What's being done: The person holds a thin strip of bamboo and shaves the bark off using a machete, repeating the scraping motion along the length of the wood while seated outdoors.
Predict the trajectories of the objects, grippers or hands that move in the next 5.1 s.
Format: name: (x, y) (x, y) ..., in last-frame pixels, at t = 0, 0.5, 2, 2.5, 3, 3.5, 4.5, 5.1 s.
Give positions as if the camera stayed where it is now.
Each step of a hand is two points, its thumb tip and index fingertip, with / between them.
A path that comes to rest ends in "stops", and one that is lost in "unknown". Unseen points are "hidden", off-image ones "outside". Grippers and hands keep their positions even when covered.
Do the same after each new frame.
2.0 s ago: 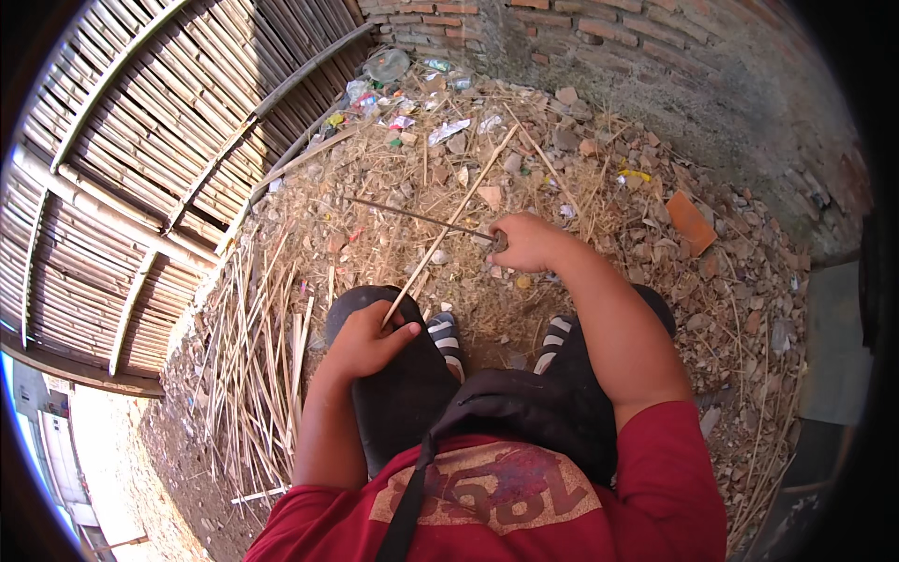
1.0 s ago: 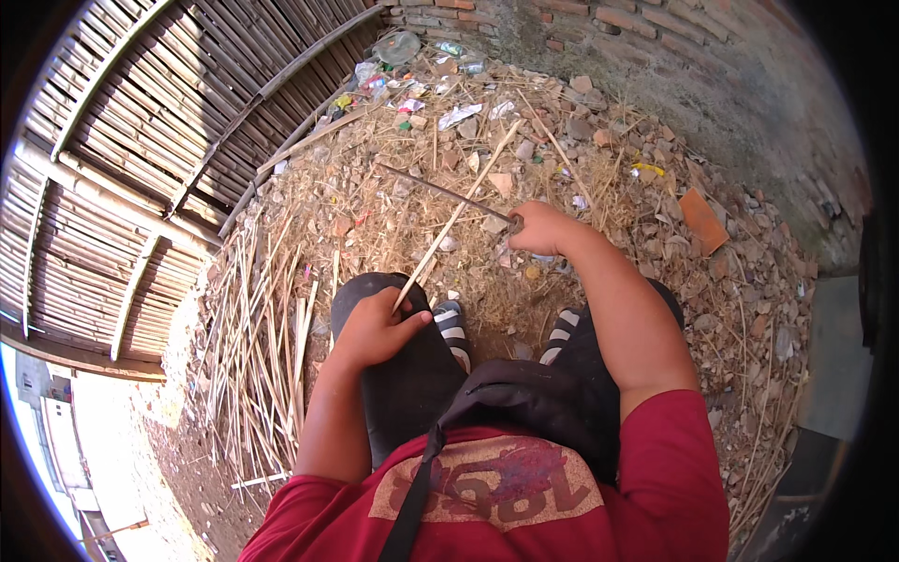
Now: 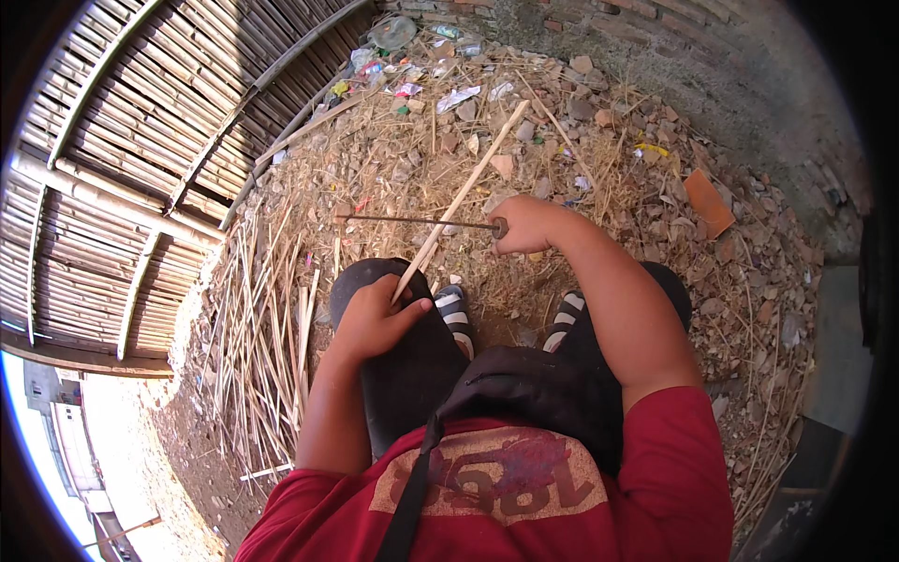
machete: (424, 221) (469, 163) (449, 169) (416, 212) (402, 232) (397, 245) (420, 214) (461, 153)
right hand: (501, 249)/(500, 235) (518, 220)/(523, 199) (513, 216)/(516, 201) (496, 235)/(498, 222) (480, 251)/(488, 239) (479, 252)/(482, 234) (494, 237)/(500, 220) (518, 202)/(520, 192)

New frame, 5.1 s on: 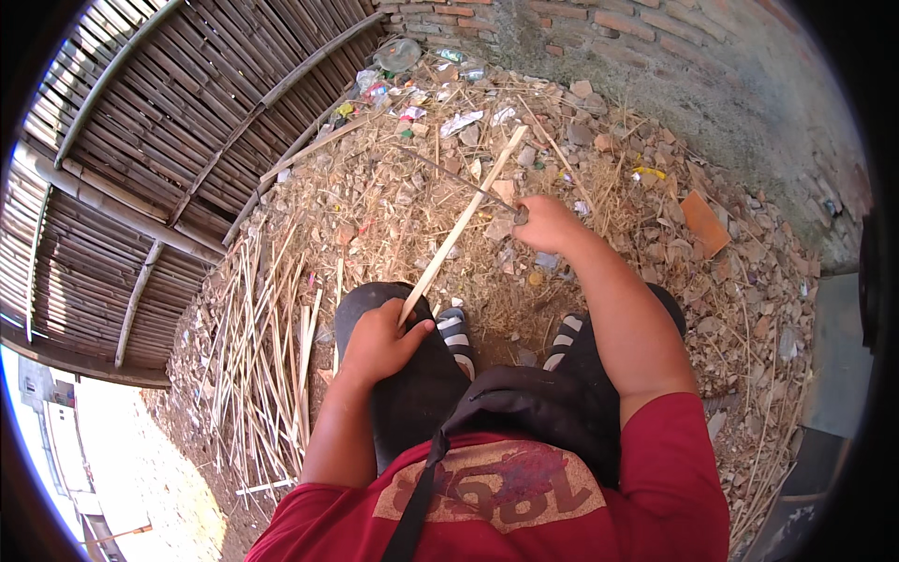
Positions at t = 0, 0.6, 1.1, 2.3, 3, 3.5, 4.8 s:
machete: (462, 181) (418, 239) (411, 266) (411, 242) (455, 189) (460, 189) (450, 193)
right hand: (517, 229)/(518, 218) (495, 269)/(493, 251) (493, 281)/(489, 251) (489, 271)/(487, 254) (511, 242)/(511, 233) stops

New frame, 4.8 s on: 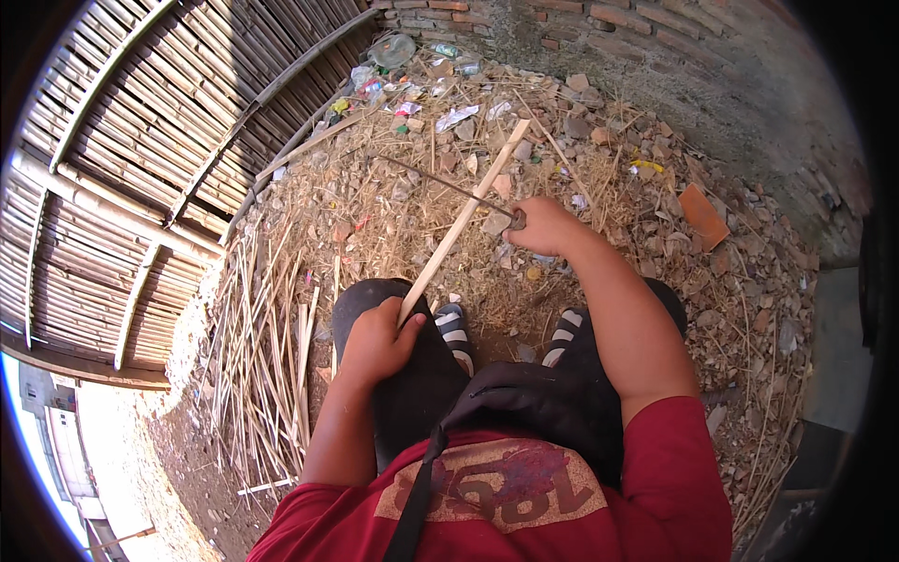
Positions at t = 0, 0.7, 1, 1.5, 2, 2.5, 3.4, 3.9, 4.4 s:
machete: (452, 187) (481, 162) (433, 264) (455, 206) (450, 201) (477, 169) (475, 166) (480, 158) (459, 186)
right hand: (512, 237)/(518, 225) (533, 222)/(528, 214) (515, 257)/(505, 237) (524, 242)/(527, 231) (519, 241)/(515, 228) (536, 226)/(536, 219) (520, 231)/(524, 222) (515, 225)/(522, 213) (525, 233)/(527, 221)

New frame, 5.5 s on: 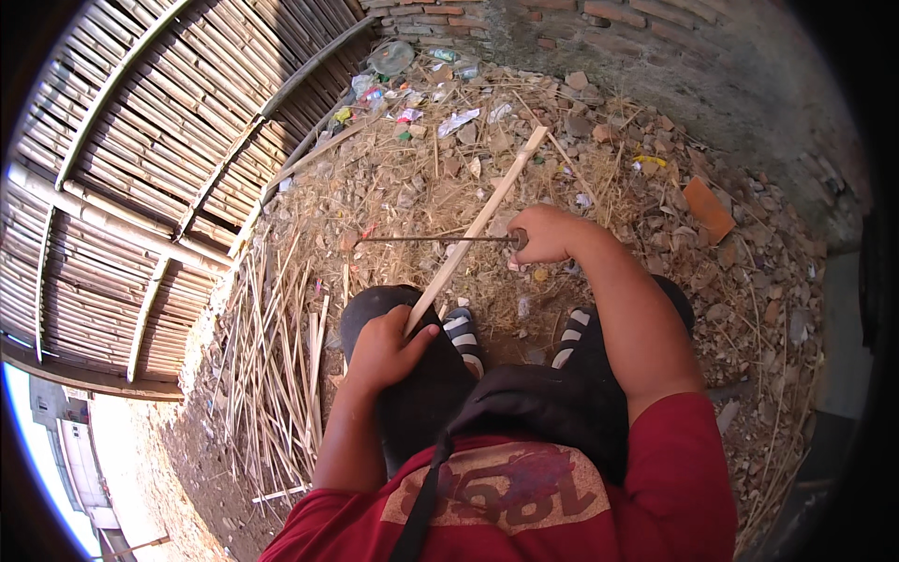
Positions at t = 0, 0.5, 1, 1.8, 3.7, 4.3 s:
thin bamboo strip: (475, 230) (464, 223) (462, 223) (462, 221) (426, 213) (449, 223)
machete: (441, 239) (470, 180) (479, 166) (449, 205) (418, 232) (441, 186)
left hand: (434, 330)/(408, 333) (429, 325)/(407, 327) (430, 323)/(409, 324) (430, 326)/(407, 329) (405, 333)/(386, 336) (412, 336)/(387, 345)
right hand: (521, 260)/(516, 240) (519, 241)/(526, 230) (521, 228)/(530, 222) (517, 246)/(519, 230) (491, 256)/(501, 242) (507, 232)/(513, 224)

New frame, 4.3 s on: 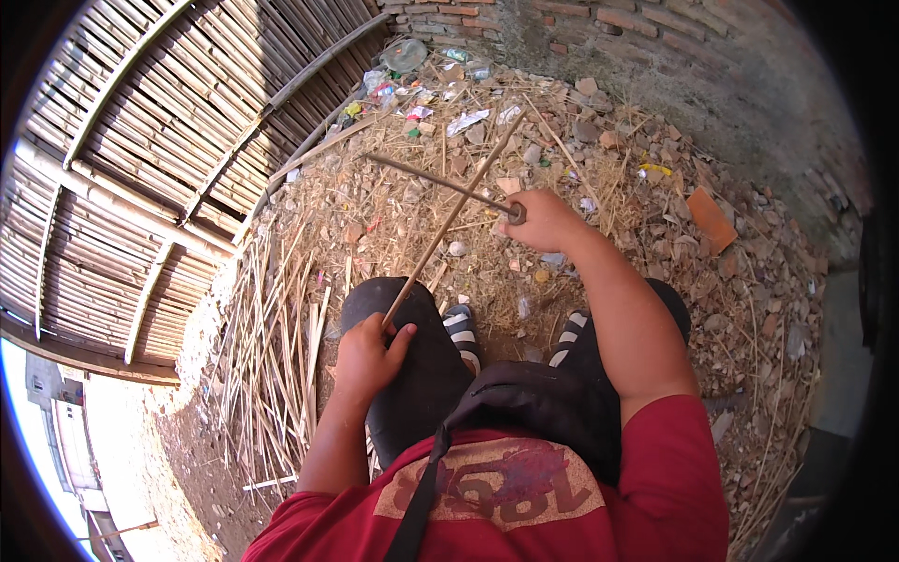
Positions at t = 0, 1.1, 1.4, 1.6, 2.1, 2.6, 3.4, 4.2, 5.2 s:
thin bamboo strip: (452, 219) (455, 226) (448, 225) (446, 226) (447, 222) (450, 226) (434, 239) (420, 285) (418, 275)
machete: (447, 183) (472, 175) (431, 220) (478, 170) (456, 182) (465, 181) (428, 223) (437, 222) (407, 251)
left hand: (411, 328)/(386, 335) (411, 333)/(384, 341) (406, 333)/(380, 341) (405, 328)/(379, 336) (409, 332)/(381, 340) (409, 338)/(383, 344) (377, 329)/(359, 347) (366, 362)/(351, 378) (366, 358)/(352, 376)
right hand: (508, 230)/(515, 223) (523, 233)/(531, 221) (509, 247)/(514, 231) (535, 217)/(535, 206) (517, 234)/(517, 218) (530, 233)/(529, 213) (495, 255)/(502, 239) (492, 262)/(491, 251) (464, 282)/(472, 271)

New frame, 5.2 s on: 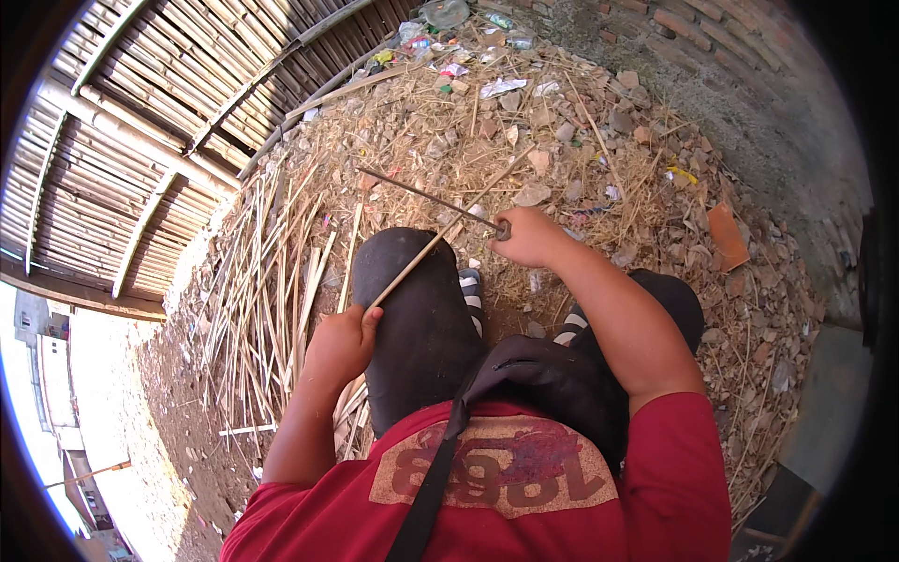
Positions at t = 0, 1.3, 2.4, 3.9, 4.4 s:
thin bamboo strip: (448, 228) (452, 224) (459, 224) (459, 241) (462, 217)
machete: (437, 201) (433, 214) (548, 110) (566, 102) (501, 154)
left hand: (379, 308)/(360, 326) (373, 304)/(357, 322) (373, 308)/(357, 323) (367, 329)/(347, 330) (370, 322)/(349, 337)
right hand: (492, 243)/(501, 234) (515, 243)/(513, 225) (557, 186)/(570, 182) (556, 165)/(565, 170) (556, 210)/(560, 161)

